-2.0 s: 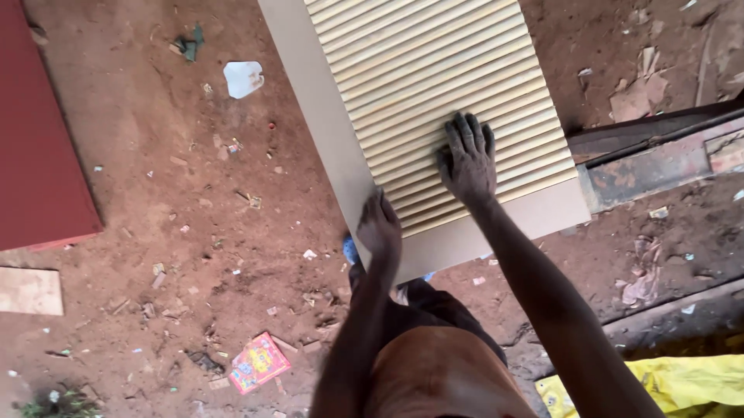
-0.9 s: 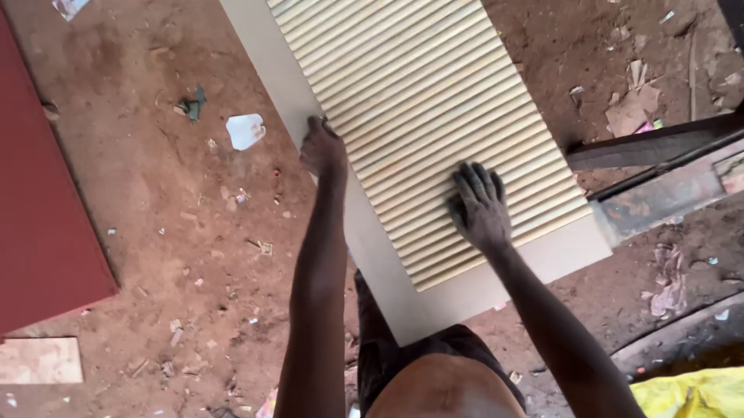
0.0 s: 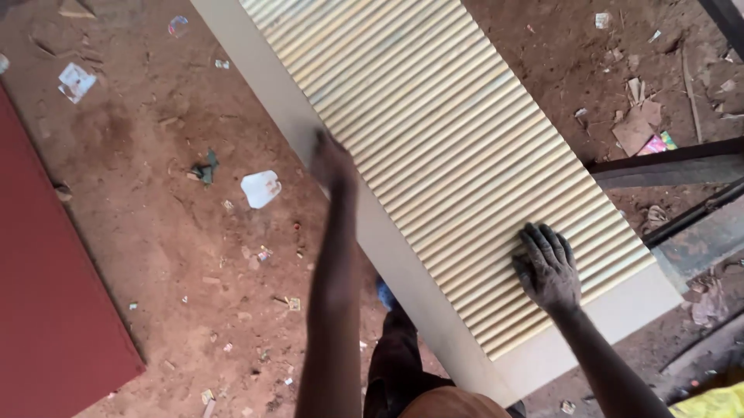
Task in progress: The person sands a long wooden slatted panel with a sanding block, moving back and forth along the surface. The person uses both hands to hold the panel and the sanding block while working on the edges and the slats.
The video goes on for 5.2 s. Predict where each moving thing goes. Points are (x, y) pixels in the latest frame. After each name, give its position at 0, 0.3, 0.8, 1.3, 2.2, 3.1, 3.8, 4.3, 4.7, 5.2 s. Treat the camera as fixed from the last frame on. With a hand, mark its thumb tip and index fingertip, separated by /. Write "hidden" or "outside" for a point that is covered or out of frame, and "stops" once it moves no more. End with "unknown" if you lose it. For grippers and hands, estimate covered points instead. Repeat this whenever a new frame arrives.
small dark sanding block: (323, 137) (306, 113) (286, 90) (295, 95) (346, 154) (365, 168) (357, 161) (339, 128) (272, 42) (280, 52)
left hand: (334, 141)/(329, 141) (318, 116)/(315, 123) (300, 93)/(292, 94) (307, 98)/(299, 94) (366, 172)/(359, 155) (386, 174)/(365, 156) (377, 166)/(357, 144) (350, 121)/(331, 98) (303, 70)/(283, 47) (299, 60)/(279, 36)
right hand: (515, 261)/(525, 231) (515, 261)/(524, 230) (514, 261)/(522, 229) (516, 261)/(525, 229) (515, 262)/(525, 231) (518, 262)/(528, 232) (519, 262)/(530, 231) (516, 233)/(540, 203) (448, 128)/(475, 103) (452, 129)/(482, 108)

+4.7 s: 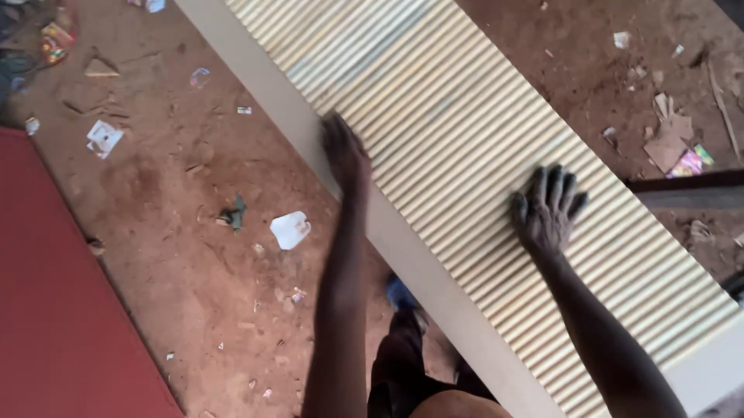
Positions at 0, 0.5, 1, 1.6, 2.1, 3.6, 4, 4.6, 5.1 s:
small dark sanding block: (335, 123) (340, 130) (328, 119) (317, 110) (293, 78) outside outside outside outside
left hand: (364, 146)/(345, 127) (358, 136)/(339, 116) (339, 113)/(322, 92) (324, 99)/(309, 80) (315, 91)/(299, 71) (246, 5)/outside outside outside outside
right hand: (519, 202)/(545, 176) (526, 206)/(554, 181) (524, 204)/(552, 178) (526, 204)/(552, 177) (525, 209)/(550, 183) (429, 89)/(455, 57) outside outside outside

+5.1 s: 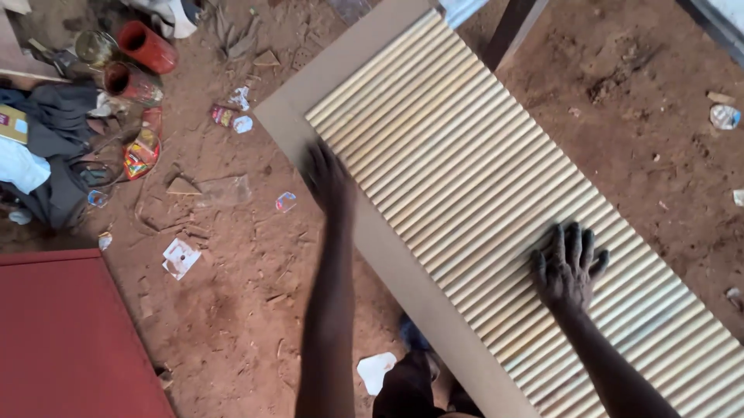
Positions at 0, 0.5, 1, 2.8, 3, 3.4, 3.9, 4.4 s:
small dark sanding block: (319, 152) (324, 158) (355, 202) (405, 269) (476, 354) (539, 407) outside outside
left hand: (339, 156)/(320, 139) (340, 157)/(320, 140) (348, 174)/(328, 155) (417, 291)/(417, 265) (465, 363)/(469, 334) (511, 406)/(518, 376) outside/(530, 417) (477, 355)/(468, 321)
right hand: (537, 254)/(561, 224) (535, 251)/(559, 222) (536, 249)/(560, 219) (540, 267)/(562, 241) (563, 374)/(582, 346) outside outside outside

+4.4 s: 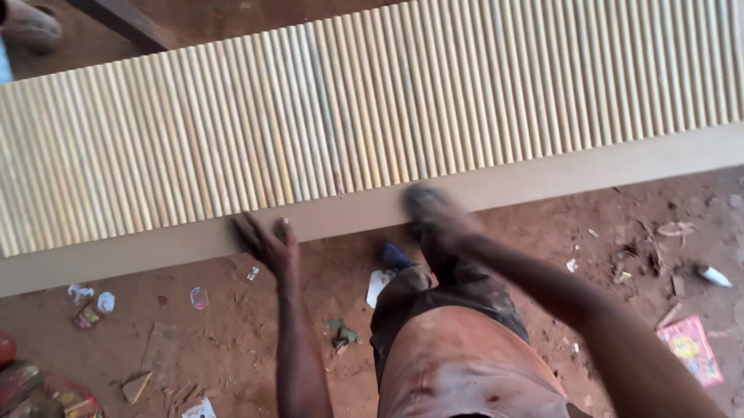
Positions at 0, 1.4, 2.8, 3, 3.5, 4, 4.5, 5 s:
small dark sanding block: (418, 195) (353, 203) (671, 156) (537, 187) (602, 175) (704, 150) outside outside
left hand: (284, 222)/(243, 216) (293, 210)/(246, 209) (361, 221)/(319, 203) (454, 188)/(425, 155) (489, 180)/(461, 138) (498, 178)/(469, 134) stops
right hand: (422, 223)/(412, 202) (338, 237)/(345, 200) (617, 171)/(631, 153) (563, 194)/(565, 175) (628, 180)/(635, 158) (687, 164)/(707, 140) (732, 147)/outside (741, 141)/outside

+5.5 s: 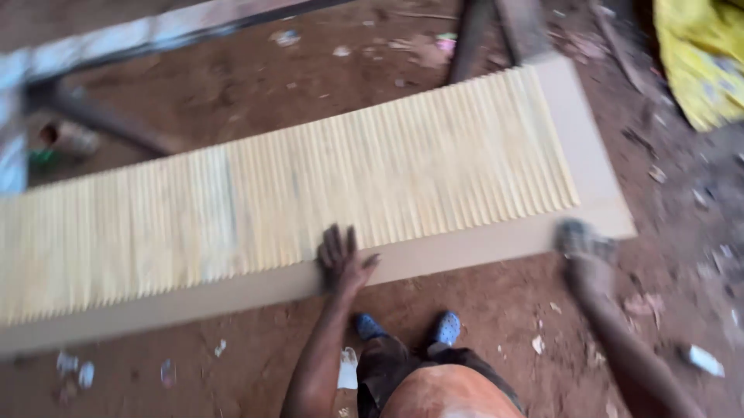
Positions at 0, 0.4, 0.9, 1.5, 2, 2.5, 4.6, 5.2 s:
small dark sanding block: (574, 235) (385, 265) (305, 223) (223, 189) (189, 158) (150, 166) (267, 134) (309, 126)
left hand: (379, 258)/(350, 227) (338, 259)/(317, 235) (241, 281)/(215, 265) (64, 287)/(32, 285) outside outside (88, 190)/(66, 181) (126, 182)/(102, 175)
right hand: (558, 261)/(552, 230) (403, 286)/(389, 262) (299, 231)/(298, 211) (225, 207)/(225, 195) (180, 180)/(187, 169) (135, 174)/(139, 176) (253, 148)/(253, 150) (304, 131)/(308, 127)

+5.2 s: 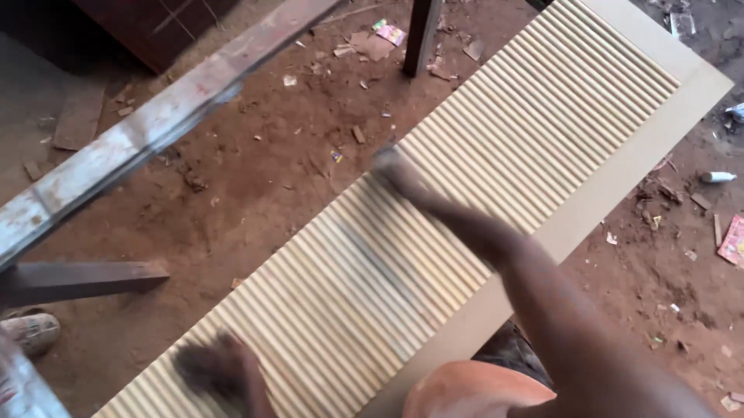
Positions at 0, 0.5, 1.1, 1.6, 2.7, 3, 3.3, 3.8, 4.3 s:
small dark sanding block: (386, 156) (465, 88) (492, 65) (439, 163) (645, 115) (597, 153) (609, 147) (586, 162) (565, 184)
left hand: (222, 330)/(187, 340) (375, 182)/(351, 184) (375, 179)/(353, 181) (375, 181)/(355, 187) (374, 186)/(356, 193) (370, 188)/(352, 197) (376, 183)/(357, 187) (377, 185)/(357, 190) (372, 187)/(351, 192)
right hand: (386, 163)/(383, 158) (458, 107)/(458, 108) (493, 78)/(490, 73) (451, 176)/(433, 165) (603, 111)/(646, 105) (559, 153)/(604, 140) (563, 152)/(610, 139) (551, 165)/(596, 146) (523, 196)/(564, 177)

